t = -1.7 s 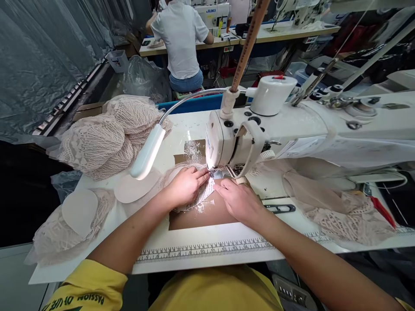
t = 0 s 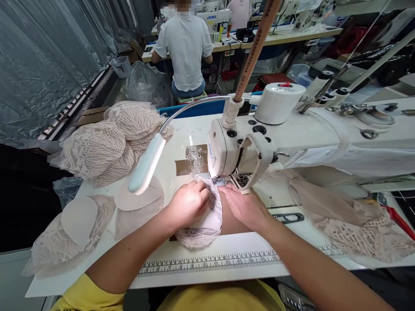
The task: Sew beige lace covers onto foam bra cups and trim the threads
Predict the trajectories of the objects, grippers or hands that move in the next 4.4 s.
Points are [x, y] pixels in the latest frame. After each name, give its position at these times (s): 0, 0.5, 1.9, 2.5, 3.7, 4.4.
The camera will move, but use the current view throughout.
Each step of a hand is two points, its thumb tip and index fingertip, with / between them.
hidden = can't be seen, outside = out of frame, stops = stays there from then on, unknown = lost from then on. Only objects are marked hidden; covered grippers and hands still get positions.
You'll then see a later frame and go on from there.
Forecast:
beige lace-covered foam bra cup: [200, 216] [197, 214] [193, 186] [191, 182] stops
left hand: [207, 199]/[206, 197] [202, 200]/[213, 190] [209, 195]/[215, 187] [212, 205]/[215, 194] [206, 189]/[201, 196] [212, 200]/[215, 195]
right hand: [229, 194]/[218, 189] [228, 199]/[215, 192] [226, 197]/[214, 191] [227, 194]/[216, 187] [224, 199]/[212, 197] [225, 203]/[211, 199]

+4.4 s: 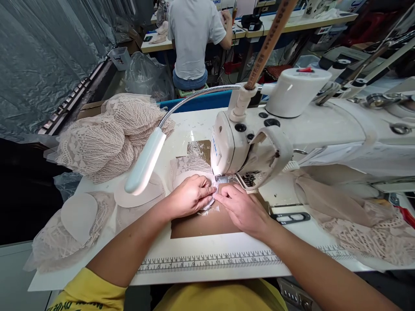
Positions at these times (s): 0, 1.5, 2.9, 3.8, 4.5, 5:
beige lace-covered foam bra cup: [193, 179] [189, 177] [189, 177] [189, 174] [188, 163] [176, 162]
left hand: [214, 198]/[217, 193] [215, 200]/[217, 192] [212, 197]/[212, 193] [212, 196]/[216, 189] [203, 178]/[208, 170] [182, 176]/[179, 157]
right hand: [228, 202]/[213, 196] [220, 199]/[218, 202] [223, 190]/[216, 191] [228, 193]/[216, 188] stops

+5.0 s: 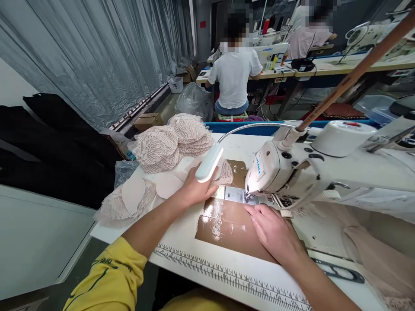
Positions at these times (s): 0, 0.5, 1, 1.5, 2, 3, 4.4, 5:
beige lace-covered foam bra cup: [211, 173] [222, 168] stops
beige lace-covered foam bra cup: [167, 187] [200, 222] [230, 252] [233, 238] [229, 230] [220, 218] [220, 210] [223, 203]
left hand: [217, 185]/[217, 168] [212, 234]/[221, 234] [243, 239]/[245, 226] [248, 231]/[249, 207] [248, 225]/[252, 205] [244, 218]/[250, 208] [241, 211]/[250, 207] [242, 207]/[249, 202]
right hand: [256, 215]/[246, 206] [256, 216]/[246, 210] [250, 227]/[248, 230] [253, 218]/[249, 213] [256, 212]/[249, 206] [262, 215]/[248, 212] stops

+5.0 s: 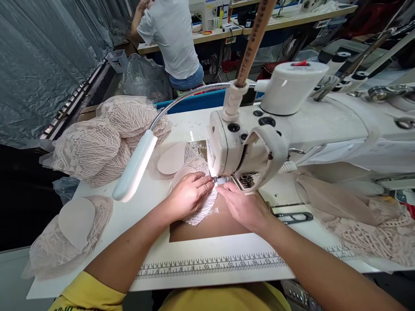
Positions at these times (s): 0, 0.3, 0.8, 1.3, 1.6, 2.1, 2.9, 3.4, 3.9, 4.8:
beige lace-covered foam bra cup: [193, 192] [193, 187] [192, 183] [192, 179] [192, 177] [191, 177] [190, 172] [188, 172] [188, 196] [189, 191]
left hand: [209, 192]/[216, 184] [209, 194]/[213, 183] [208, 201]/[216, 193] [211, 199]/[218, 188] [212, 199]/[216, 186] [213, 202]/[217, 190] [208, 192]/[215, 187] [208, 193]/[208, 181] [217, 207]/[217, 196] [213, 203]/[217, 192]
right hand: [229, 194]/[216, 190] [227, 191]/[216, 187] [227, 196]/[216, 193] [230, 195]/[217, 190] [231, 195]/[217, 190] [228, 201]/[217, 197] [230, 195]/[215, 188] [229, 194]/[217, 190] [231, 192]/[219, 190] [229, 205]/[219, 204]

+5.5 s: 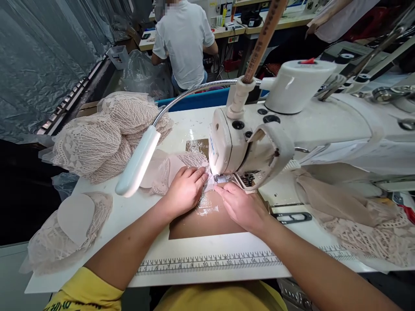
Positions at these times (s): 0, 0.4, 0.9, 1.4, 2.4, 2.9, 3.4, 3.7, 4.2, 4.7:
beige lace-covered foam bra cup: [182, 175] [177, 175] [197, 225] [200, 223] [193, 242] [194, 245] [196, 249] [207, 247] [212, 255] [211, 262]
black thread snips: [292, 219] [292, 219] [280, 217] [275, 210] [213, 208] [213, 209] [216, 199] [220, 204] [222, 211] [218, 211]
left hand: [202, 185]/[209, 177] [206, 189]/[207, 175] [204, 252]/[219, 242] [194, 201]/[195, 182] [202, 214]/[207, 214] [202, 218]/[202, 223] [205, 217]/[206, 222] [185, 224]/[193, 212] [186, 232]/[186, 225] [204, 226]/[205, 226]
right hand: [228, 195]/[213, 187] [225, 194]/[214, 185] [287, 222]/[272, 206] [295, 221]/[272, 204] [208, 214]/[198, 201] [208, 215]/[199, 208] [207, 208]/[202, 196] [211, 212]/[211, 214] [210, 218]/[211, 222] [214, 218]/[207, 212]

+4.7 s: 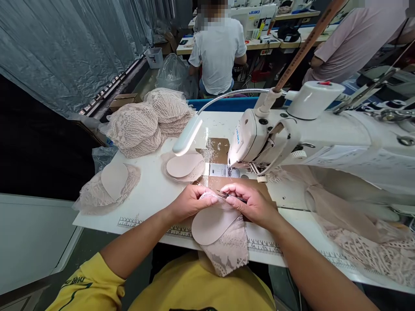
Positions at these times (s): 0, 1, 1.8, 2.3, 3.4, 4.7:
beige lace-covered foam bra cup: [184, 166] [184, 166] [184, 166] [190, 183] [191, 217] [186, 207]
beige lace-covered foam bra cup: [219, 229] [217, 228] [219, 229] [236, 234] stops
black thread snips: [230, 195] [226, 198] [231, 188] [231, 215] [229, 184] [225, 186]
left hand: [219, 199]/[218, 203] [219, 199]/[219, 203] [218, 202]/[209, 205] [197, 169]/[195, 166] [214, 194]/[212, 194] [200, 187]/[197, 188]
right hand: [227, 197]/[221, 194] [222, 200]/[215, 197] [227, 192]/[224, 186] [233, 212]/[232, 218] [228, 181]/[220, 182] [214, 190]/[213, 188]

